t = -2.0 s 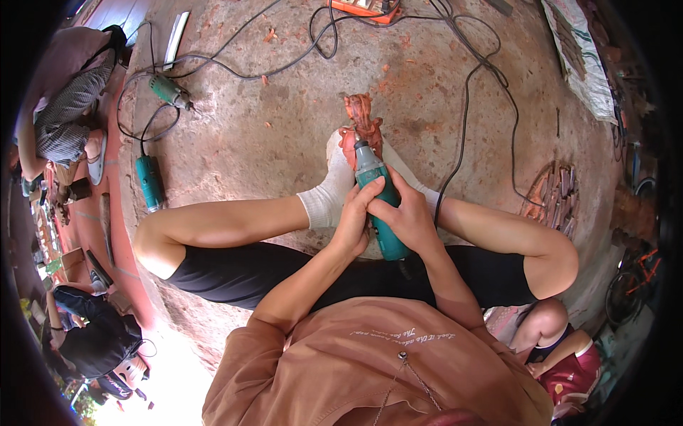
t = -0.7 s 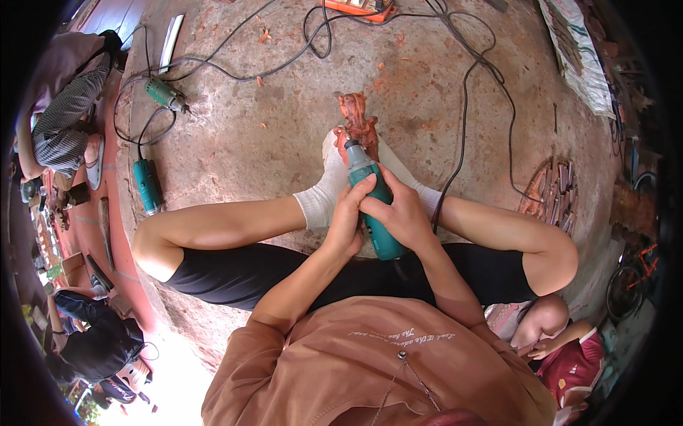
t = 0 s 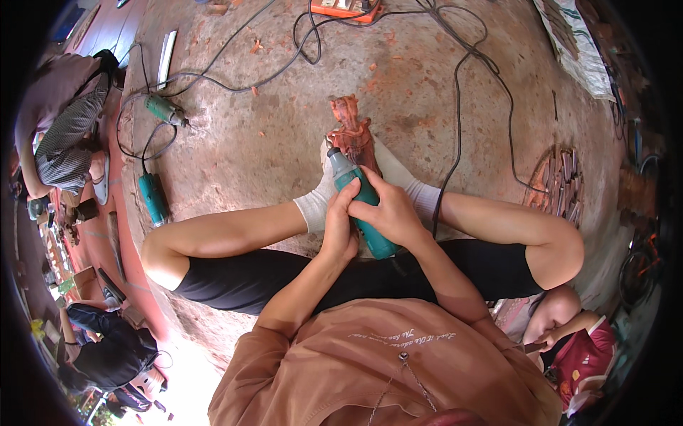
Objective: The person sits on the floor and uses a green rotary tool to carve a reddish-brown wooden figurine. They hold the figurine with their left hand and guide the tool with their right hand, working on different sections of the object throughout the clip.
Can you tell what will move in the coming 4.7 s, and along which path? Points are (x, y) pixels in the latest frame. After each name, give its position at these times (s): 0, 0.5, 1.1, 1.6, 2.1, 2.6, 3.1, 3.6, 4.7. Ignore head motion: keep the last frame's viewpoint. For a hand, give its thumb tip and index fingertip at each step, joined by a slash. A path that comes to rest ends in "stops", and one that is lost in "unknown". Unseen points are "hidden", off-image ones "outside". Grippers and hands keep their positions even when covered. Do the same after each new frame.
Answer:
teal rotary tool with grey nose: (360, 201) (367, 199) (362, 199) (362, 199) (367, 200) (366, 201) (385, 200) (376, 202) (375, 200)
left hand: (352, 179)/(363, 176) (362, 178)/(372, 176) (355, 179)/(366, 175) (355, 178)/(366, 175) (363, 179)/(374, 177) (361, 180)/(372, 178) (377, 177)/(384, 183) (360, 180)/(373, 178) (360, 178)/(373, 179)
right hand: (353, 204)/(366, 165) (357, 203)/(374, 166) (354, 203)/(367, 165) (354, 203)/(369, 165) (359, 204)/(375, 165) (359, 203)/(374, 166) (378, 203)/(391, 163) (369, 200)/(377, 167) (369, 198)/(377, 167)

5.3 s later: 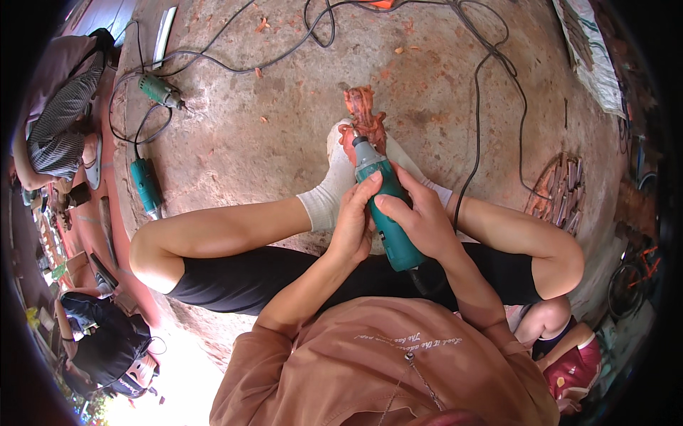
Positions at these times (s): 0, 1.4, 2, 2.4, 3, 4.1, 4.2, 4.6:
teal rotary tool with grey nose: (385, 199) (397, 208) (393, 203) (423, 199) (431, 192) (427, 192) stops
left hand: (372, 175)/(384, 174) (388, 179)/(396, 187) (382, 176)/(391, 184) (421, 180)/(427, 177) (423, 173)/(434, 171) (415, 173)/(428, 172) stops
right hand: (382, 198)/(390, 165) (394, 206)/(401, 170) (391, 203)/(398, 167) (421, 206)/(430, 165) (425, 208)/(431, 149) (420, 208)/(427, 150) stops

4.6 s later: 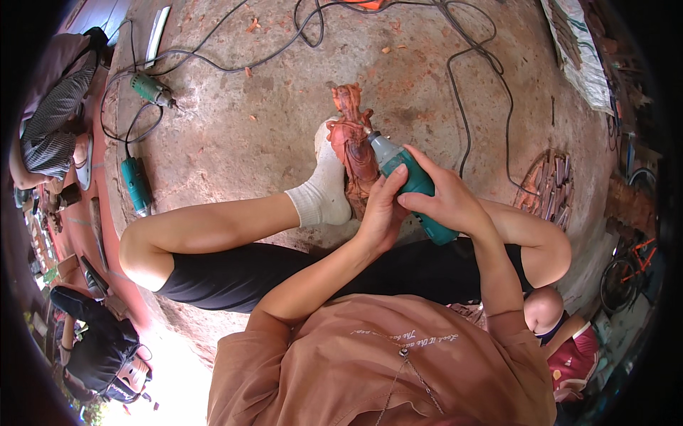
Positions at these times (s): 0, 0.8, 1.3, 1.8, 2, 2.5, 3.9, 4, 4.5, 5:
teal rotary tool with grey nose: (410, 185) (413, 186) (412, 187) (411, 184) (412, 184) (417, 195) (404, 187) (404, 187) (407, 187) (433, 159)
left hand: (399, 166)/(410, 166) (401, 168)/(414, 168) (401, 168)/(414, 167) (401, 166)/(412, 167) (402, 166)/(414, 167) (376, 158)/(356, 148) (334, 104)/(336, 98) (342, 107)/(338, 103) (326, 123)/(320, 117) (429, 150)/(435, 150)
right hand: (405, 202)/(411, 146) (407, 203)/(413, 147) (407, 203)/(413, 148) (407, 203)/(412, 147) (406, 201)/(414, 146) (412, 206)/(421, 166) (395, 198)/(407, 157) (394, 198)/(407, 157) (397, 203)/(408, 156) (431, 178)/(422, 122)

